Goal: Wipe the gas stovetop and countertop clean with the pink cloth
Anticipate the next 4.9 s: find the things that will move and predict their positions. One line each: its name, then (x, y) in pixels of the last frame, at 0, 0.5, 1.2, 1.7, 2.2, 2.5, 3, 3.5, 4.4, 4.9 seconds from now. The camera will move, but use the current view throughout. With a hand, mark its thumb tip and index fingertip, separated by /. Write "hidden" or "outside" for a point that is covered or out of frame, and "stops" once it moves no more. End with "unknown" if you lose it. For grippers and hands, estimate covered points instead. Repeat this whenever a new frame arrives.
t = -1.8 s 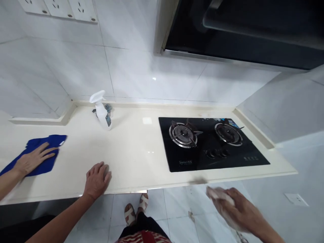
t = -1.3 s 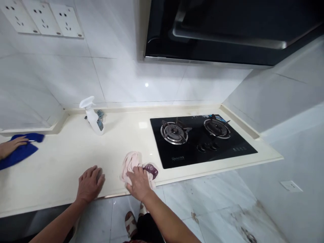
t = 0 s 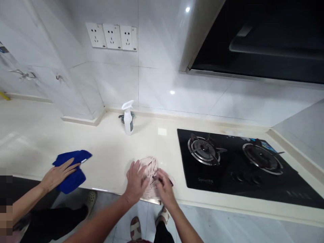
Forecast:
pink cloth with purple patch: (150, 177) (159, 168) (145, 150) (122, 153) (97, 174) (140, 182) (139, 191) (110, 185) (118, 184) (136, 164)
left hand: (145, 178)/(144, 167) (166, 178)/(166, 168) (148, 159)/(148, 151) (124, 157)/(124, 150) (98, 179)/(98, 172) (143, 195)/(143, 188) (138, 203)/(141, 195) (113, 198)/(116, 191) (118, 196)/(123, 190) (135, 171)/(136, 163)
right hand: (160, 181)/(159, 172) (189, 182)/(193, 171) (190, 180)/(195, 169) (189, 182)/(193, 172) (190, 181)/(194, 172) (190, 180)/(194, 173) (191, 181)/(194, 173) (190, 180)/(194, 173) stops

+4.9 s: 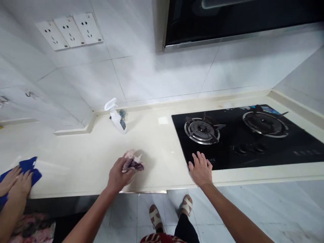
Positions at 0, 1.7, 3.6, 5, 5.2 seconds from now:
pink cloth with purple patch: (132, 163) (218, 153) (235, 130) hidden (265, 158)
left hand: (133, 170)/(132, 162) (146, 158)/(144, 154) (145, 158)/(142, 154) stops
right hand: (191, 162)/(193, 155) (212, 164)/(212, 154) (224, 126)/(224, 125) unknown

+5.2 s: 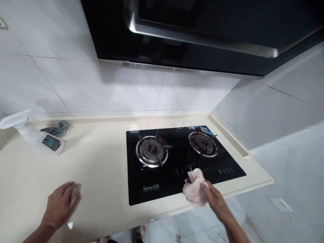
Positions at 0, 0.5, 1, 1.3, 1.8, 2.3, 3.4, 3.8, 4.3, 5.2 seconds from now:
pink cloth with purple patch: (195, 188) (164, 193) (177, 197) (172, 195) (172, 198) hidden (171, 198) stops
right hand: (201, 184)/(199, 183) (177, 186)/(172, 181) (205, 179)/(206, 180) (190, 165)/(191, 165) (192, 168)/(194, 168) unknown

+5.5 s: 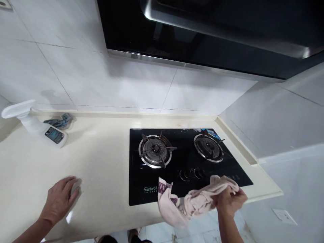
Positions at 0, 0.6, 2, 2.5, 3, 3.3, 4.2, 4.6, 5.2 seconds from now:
pink cloth with purple patch: (179, 202) (189, 206) (187, 206) (187, 206) (188, 206) (188, 205) (189, 203) (188, 204) (187, 207)

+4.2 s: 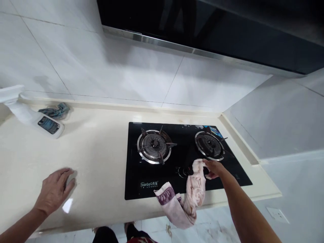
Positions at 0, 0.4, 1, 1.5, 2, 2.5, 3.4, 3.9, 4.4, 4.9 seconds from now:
pink cloth with purple patch: (185, 198) (184, 200) (183, 203) (198, 202) (203, 198) (193, 193) (173, 186) (175, 185) (192, 195) (186, 193)

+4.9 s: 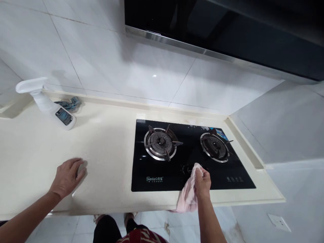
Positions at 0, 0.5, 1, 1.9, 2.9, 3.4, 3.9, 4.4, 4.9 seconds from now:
pink cloth with purple patch: (189, 190) (188, 194) (165, 198) (119, 185) (189, 189) (123, 200) (195, 146) (181, 158) (178, 180)
right hand: (198, 169)/(199, 169) (187, 181)/(191, 177) (145, 183)/(143, 182) (109, 209)/(109, 187) (191, 194)/(197, 193) (133, 204)/(136, 202) (188, 150)/(198, 141) (174, 161)/(179, 155) (175, 188)/(177, 179)

